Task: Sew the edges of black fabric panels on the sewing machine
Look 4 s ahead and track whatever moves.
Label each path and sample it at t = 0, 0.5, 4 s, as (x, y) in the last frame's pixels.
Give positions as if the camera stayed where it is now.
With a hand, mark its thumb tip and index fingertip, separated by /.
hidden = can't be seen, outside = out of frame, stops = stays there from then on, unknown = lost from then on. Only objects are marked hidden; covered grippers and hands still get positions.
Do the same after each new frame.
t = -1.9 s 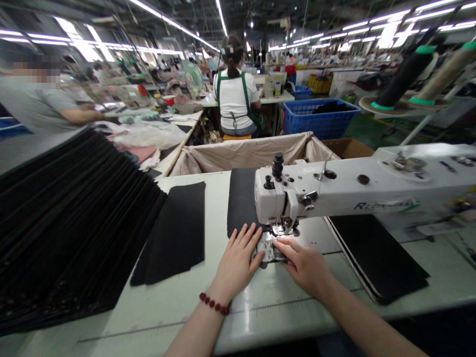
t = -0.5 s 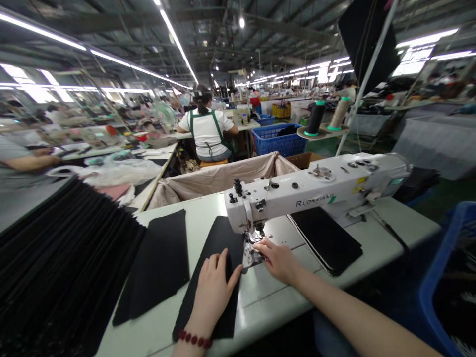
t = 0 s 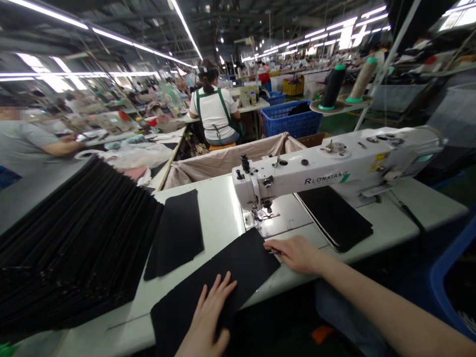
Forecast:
black fabric panel: (214, 288) (228, 281) hidden
pink thread snips: (274, 251) (316, 271) hidden
left hand: (213, 327)/(234, 285) (290, 287)/(295, 282) outside
right hand: (280, 253)/(265, 244) (309, 273)/(308, 273) (16, 221)/(33, 246)

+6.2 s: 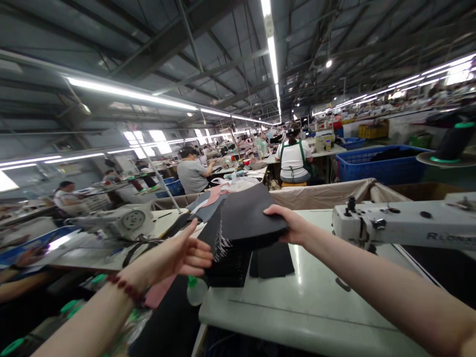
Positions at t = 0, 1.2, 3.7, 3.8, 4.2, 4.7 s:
bundle of black panels with pale backing: (245, 220) hidden (347, 326) (358, 324) (370, 315) (385, 303)
left hand: (203, 224)/(216, 251) (288, 256)/(285, 256) unknown

